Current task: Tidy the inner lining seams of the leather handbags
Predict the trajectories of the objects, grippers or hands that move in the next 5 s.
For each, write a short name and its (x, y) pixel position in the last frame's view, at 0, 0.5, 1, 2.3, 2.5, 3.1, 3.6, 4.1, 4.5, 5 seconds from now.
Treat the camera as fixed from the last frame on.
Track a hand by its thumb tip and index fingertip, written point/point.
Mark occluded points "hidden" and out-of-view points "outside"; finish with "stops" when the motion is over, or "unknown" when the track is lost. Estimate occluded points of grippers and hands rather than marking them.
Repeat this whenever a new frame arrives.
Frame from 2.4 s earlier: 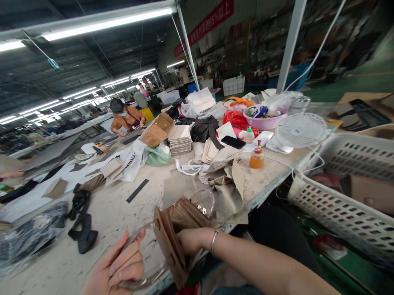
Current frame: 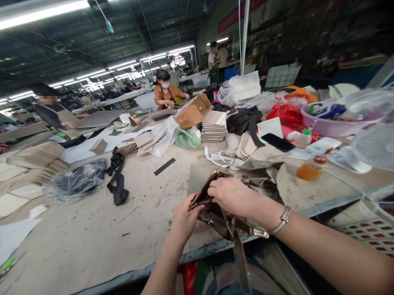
brown leather handbag: (219, 210) (220, 207) (220, 205) (219, 204) (219, 204) (220, 201) stops
left hand: (201, 205)/(198, 195) (199, 197)/(200, 191) (200, 193)/(199, 191) (201, 183)/(202, 186) (199, 181)/(199, 186) (200, 183)/(199, 189) (210, 179)/(211, 177) (208, 176)/(207, 182) (213, 180)/(213, 171) (211, 173)/(210, 172)
right hand: (214, 199)/(214, 199) (213, 186)/(216, 186) (211, 181)/(214, 182) (210, 178)/(213, 178) (213, 185)/(212, 172) (218, 175)/(218, 174) (217, 172)/(218, 173) (222, 171)/(221, 165) (223, 168)/(220, 167) (227, 185)/(234, 161)

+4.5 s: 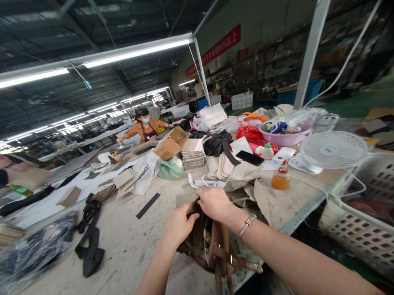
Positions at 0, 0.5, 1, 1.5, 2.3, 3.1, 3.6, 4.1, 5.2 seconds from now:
brown leather handbag: (207, 236) (206, 237) (204, 236) (206, 236) (216, 238) (222, 246) (219, 247) (221, 239) (220, 238)
left hand: (195, 214)/(195, 203) (192, 207)/(193, 205) (196, 203)/(195, 208) (196, 203)/(194, 209) (182, 215)/(182, 227) (226, 221)/(223, 218) (220, 226)/(222, 224) (220, 228)/(221, 221) (221, 227)/(223, 218)
right hand: (201, 200)/(200, 199) (206, 220)/(208, 192) (212, 241)/(216, 199) (218, 239)/(218, 200) (243, 228)/(228, 193) (245, 238)/(228, 207) (233, 233)/(221, 199) (237, 216)/(229, 215) (238, 218)/(225, 218)

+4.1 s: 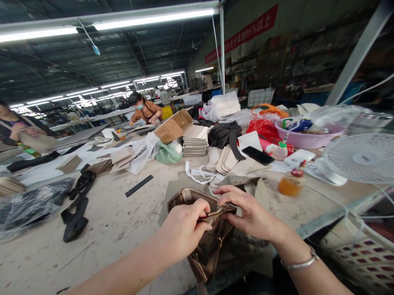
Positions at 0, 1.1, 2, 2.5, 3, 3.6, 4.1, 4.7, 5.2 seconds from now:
left hand: (206, 224)/(210, 216) (208, 223)/(212, 213) (212, 221)/(213, 221) (210, 219)/(210, 225) (208, 213)/(210, 219) (211, 202)/(211, 207) (212, 202)/(212, 206) (203, 201)/(203, 200) (202, 193)/(203, 197)
right hand: (231, 215)/(220, 211) (231, 217)/(214, 214) (230, 218)/(216, 218) (222, 219)/(217, 220) (219, 232)/(218, 188) (221, 207)/(214, 205) (225, 204)/(218, 207) (221, 200)/(216, 202) (219, 200)/(216, 205)

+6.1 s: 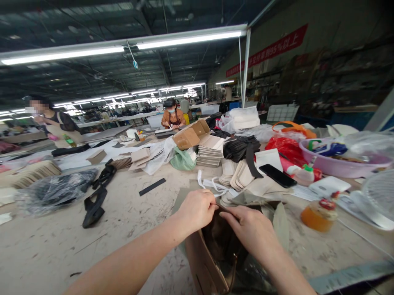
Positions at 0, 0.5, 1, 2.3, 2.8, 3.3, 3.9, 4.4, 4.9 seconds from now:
brown leather handbag: (217, 252) (214, 226) (219, 251) (222, 255) (223, 253) (203, 282) (213, 280) (219, 281) (224, 282)
left hand: (219, 208)/(218, 211) (207, 231)/(209, 194) (210, 233)/(213, 205) (214, 208)/(212, 211) (212, 238)/(207, 191) (179, 231)/(203, 203) (186, 226)/(196, 219) (203, 221)/(202, 220) (206, 229)/(209, 221)

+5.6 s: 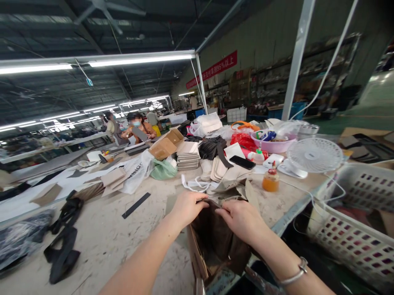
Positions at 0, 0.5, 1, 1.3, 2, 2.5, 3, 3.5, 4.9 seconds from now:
left hand: (207, 205)/(210, 198) (208, 202)/(212, 201) (203, 214)/(200, 195) (196, 210)/(201, 201) (199, 206)/(199, 209) (198, 202)/(197, 205) (198, 204)/(198, 205) (194, 214)/(193, 218) (199, 208)/(202, 204)
right hand: (220, 209)/(226, 216) (216, 211)/(217, 209) (214, 203)/(218, 209) (213, 202)/(219, 210) (214, 202)/(219, 209) (213, 200)/(217, 209) (206, 203)/(210, 208) (211, 203)/(215, 208) (207, 203)/(205, 207)

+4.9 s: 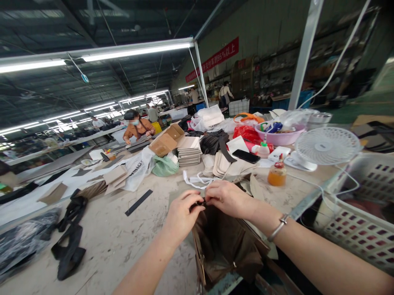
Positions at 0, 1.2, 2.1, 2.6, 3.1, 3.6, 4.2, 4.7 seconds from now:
left hand: (200, 207)/(204, 202) (198, 201)/(199, 203) (197, 205)/(198, 211) (196, 210)/(190, 218) (199, 207)/(200, 199) (201, 207)/(199, 197) (204, 205)/(206, 199) (200, 201)/(204, 201)
right hand: (209, 201)/(207, 205) (208, 202)/(206, 201) (209, 198)/(212, 202) (209, 198)/(209, 200) (208, 203)/(205, 199) (207, 201)/(206, 203) (208, 199)/(208, 204) (209, 202)/(212, 193)

